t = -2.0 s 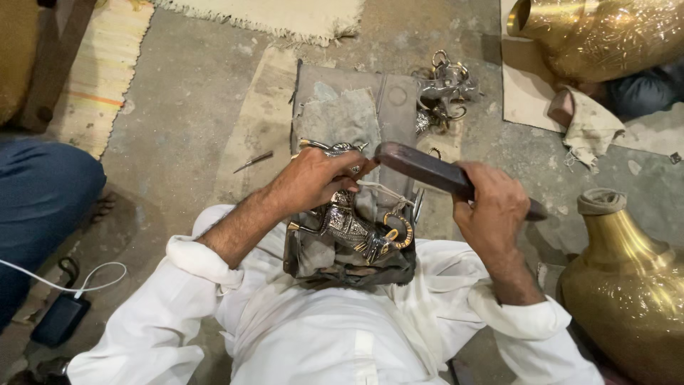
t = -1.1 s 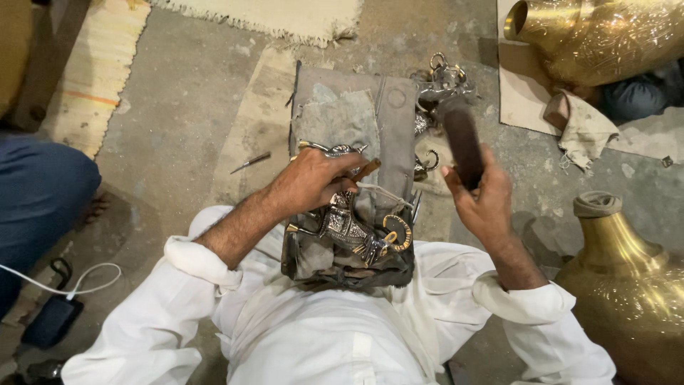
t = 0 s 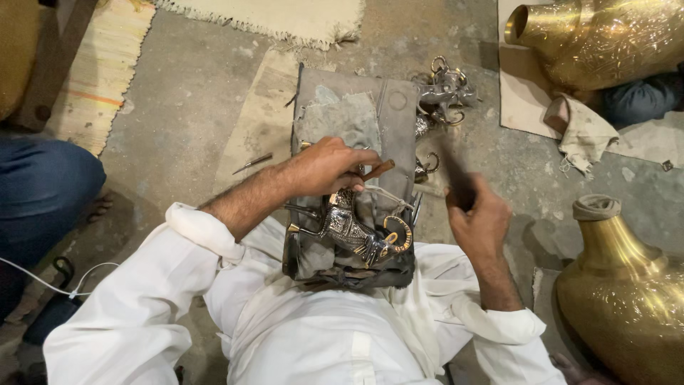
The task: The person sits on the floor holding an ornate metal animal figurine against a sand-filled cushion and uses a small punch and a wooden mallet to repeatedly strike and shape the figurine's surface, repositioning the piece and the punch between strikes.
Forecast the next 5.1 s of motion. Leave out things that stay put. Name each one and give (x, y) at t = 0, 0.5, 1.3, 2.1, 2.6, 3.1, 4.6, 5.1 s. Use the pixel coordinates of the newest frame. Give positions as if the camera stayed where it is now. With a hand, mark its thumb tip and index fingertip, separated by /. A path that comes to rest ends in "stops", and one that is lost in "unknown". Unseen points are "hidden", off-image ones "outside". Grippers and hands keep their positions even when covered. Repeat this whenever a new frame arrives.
dark wooden mallet: (457, 180) (457, 180) (456, 191) (467, 206) (434, 212) (445, 207) (435, 136) (429, 114)
small brown punch: (377, 171) (376, 172) (376, 176) (378, 181) (378, 185) (378, 186) (344, 152) (344, 153)
left hand: (363, 190)/(373, 167) (360, 193)/(372, 169) (357, 194)/(371, 172) (360, 199)/(382, 176) (358, 204)/(382, 181) (356, 203)/(382, 181) (345, 177)/(341, 148) (346, 178)/(341, 148)
right hand: (448, 191)/(460, 180) (441, 191)/(454, 180) (454, 199)/(453, 187) (436, 210)/(446, 206) (430, 223)/(440, 209) (429, 219)/(445, 207) (437, 151)/(426, 119) (429, 145)/(436, 120)

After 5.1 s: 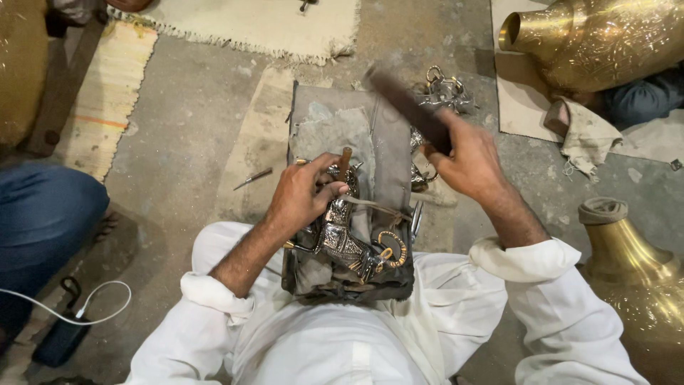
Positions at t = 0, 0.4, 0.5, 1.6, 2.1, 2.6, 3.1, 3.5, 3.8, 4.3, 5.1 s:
dark wooden mallet: (427, 122) (431, 137) (435, 120) (435, 151) (435, 151) (425, 170) (450, 163) (440, 171) (440, 185) (421, 202) (421, 138)
small brown punch: (344, 164) (344, 164) (346, 164) (347, 169) (346, 170) (339, 155) (363, 174) (364, 177) (364, 176) (334, 169) (324, 177)
left hand: (347, 188)/(341, 159) (347, 188)/(342, 161) (346, 189)/(340, 162) (347, 188)/(341, 164) (346, 190)/(341, 163) (342, 181)/(335, 154) (353, 194)/(362, 168) (353, 195)/(362, 171) (353, 195)/(363, 172) (340, 189)/(325, 165) (335, 189)/(321, 172)
right hand: (429, 152)/(435, 128) (437, 156)/(435, 130) (432, 149)/(443, 127) (445, 164)/(434, 140) (440, 162)/(432, 131) (426, 192)/(435, 174) (431, 184)/(444, 168) (436, 194)/(440, 175) (440, 197)/(442, 175) (414, 224)/(420, 201) (425, 146)/(414, 130)

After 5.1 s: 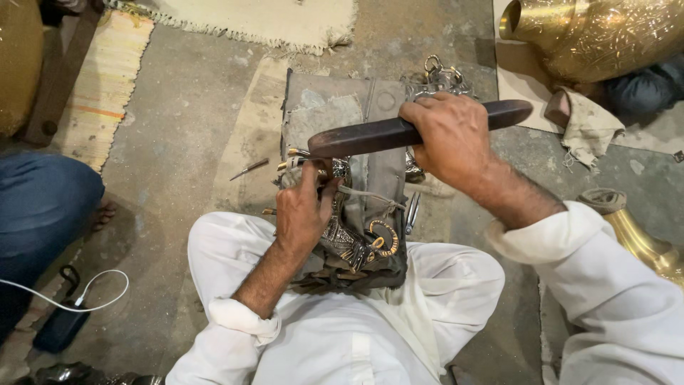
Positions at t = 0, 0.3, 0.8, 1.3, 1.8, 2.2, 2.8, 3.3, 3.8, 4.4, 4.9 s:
dark wooden mallet: (419, 129) (409, 112) (415, 120) (430, 132) (431, 139) (427, 140) (425, 135) (436, 148) (437, 158) (440, 158) (447, 166)
small brown punch: (323, 169) (325, 169) (328, 166) (324, 167) (336, 169) (337, 169) (339, 166) (348, 171) (351, 173) (353, 171) (345, 171)
left hand: (333, 181)/(320, 164) (334, 181)/(325, 164) (336, 179)/(325, 162) (338, 177)/(323, 157) (343, 184)/(332, 164) (344, 182)/(333, 162) (343, 184)/(333, 164) (350, 187)/(348, 163) (351, 189)/(343, 167) (351, 188)/(345, 169) (348, 185)/(343, 159)
right hand: (424, 137)/(412, 121) (421, 127)/(415, 107) (426, 128)/(417, 113) (433, 146)/(419, 119) (436, 147)/(423, 128) (431, 147)/(421, 128) (431, 141)/(421, 119) (440, 158)/(428, 133) (443, 161)/(434, 146) (447, 165)/(438, 146) (448, 175)/(441, 156)

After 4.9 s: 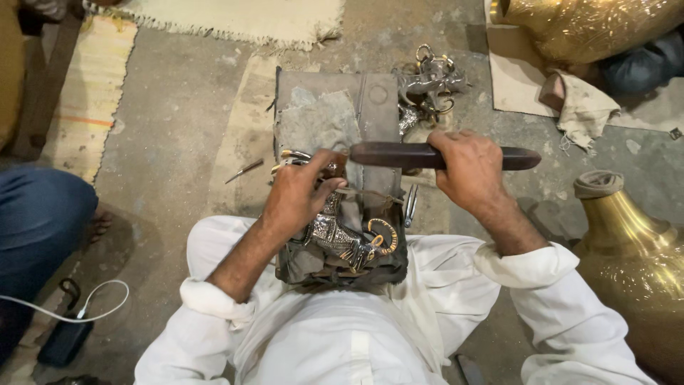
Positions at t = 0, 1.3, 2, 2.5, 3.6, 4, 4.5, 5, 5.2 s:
dark wooden mallet: (442, 156) (421, 136) (426, 137) (445, 137) (440, 155) (457, 141) (456, 196) (428, 221) (442, 215)
small brown punch: (340, 167) (347, 164) (347, 167) (349, 181) (355, 179) (350, 176) (336, 155) (370, 191) (372, 190)
left hand: (344, 181)/(338, 155) (345, 184)/(339, 161) (344, 189)/(337, 165) (344, 197)/(343, 174) (348, 197)/(348, 173) (347, 194)/(349, 168) (340, 181)/(339, 149) (354, 206)/(374, 182) (354, 206)/(372, 182)
right hand: (444, 165)/(436, 146) (424, 151)/(424, 129) (434, 151)/(431, 129) (426, 158)/(438, 151) (437, 166)/(445, 155) (441, 158)/(457, 147) (457, 198)/(439, 193) (411, 244)/(421, 236) (428, 232)/(443, 220)

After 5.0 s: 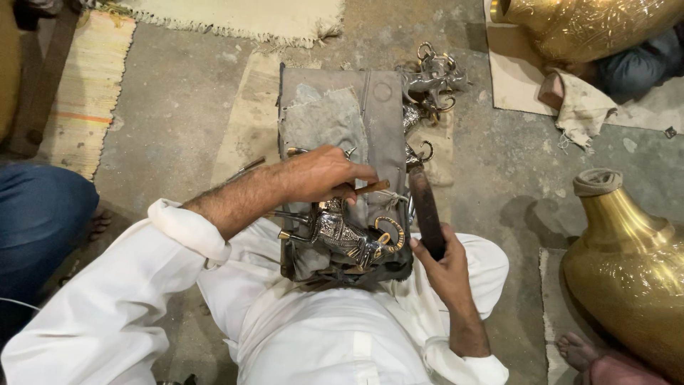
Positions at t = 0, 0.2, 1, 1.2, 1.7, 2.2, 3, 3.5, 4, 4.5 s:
dark wooden mallet: (427, 218) (442, 213) (427, 222) (434, 221) (425, 222) (432, 215) (421, 218) (423, 218) (433, 244) (394, 300)
small brown punch: (371, 188) (373, 188) (372, 194) (373, 194) (371, 190) (374, 191) (374, 191) (374, 193) (344, 153) hidden
grey cord strap: (385, 192) (385, 192) (385, 192) (385, 192) (385, 192) (385, 192) (385, 192) (385, 192) (385, 192) (338, 188)
left hand: (355, 204)/(375, 180) (355, 204)/(373, 180) (354, 208)/(373, 188) (354, 209)/(373, 188) (354, 208)/(372, 185) (356, 207)/(372, 184) (355, 208)/(371, 185) (355, 207)/(370, 187) (337, 179)/(349, 150) (288, 189)/(284, 164)
right hand: (411, 242)/(421, 234) (428, 230)/(443, 217) (426, 238)/(438, 218) (427, 238)/(440, 218) (423, 243)/(430, 220) (411, 234)/(421, 226) (417, 240)/(428, 225) (414, 240)/(427, 224) (411, 247)/(419, 238) (416, 227)/(397, 213)

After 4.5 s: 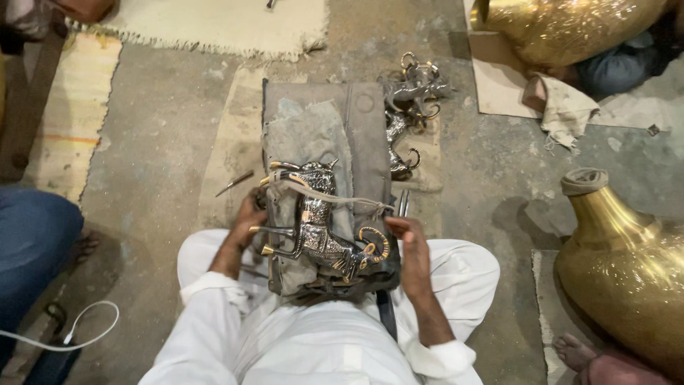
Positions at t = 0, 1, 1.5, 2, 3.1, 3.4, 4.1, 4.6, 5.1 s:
engraved metal ram figurine: (314, 222) (314, 222) (314, 222) (319, 224) (321, 230) (318, 237) (311, 241) (321, 245) (321, 246)
grey cord strap: (329, 198) (313, 195) (332, 254) (332, 259) (340, 255) (308, 253) (303, 250) stops
left hand: (282, 201)/(276, 176) (246, 187)/(249, 199) (283, 274)/(272, 280) (262, 238)/(256, 226) (287, 255)/(281, 254) (252, 223)/(230, 239) (281, 226)/(274, 228) (280, 235)/(273, 228) (266, 239)/(275, 223)
right hand: (410, 234)/(391, 221) (360, 212)/(361, 217) (387, 234)/(400, 238) (386, 247)/(381, 241) (400, 216)/(393, 210) (400, 223)/(391, 216) (404, 229)/(410, 210) (387, 236)/(404, 218) (387, 236)/(403, 219)

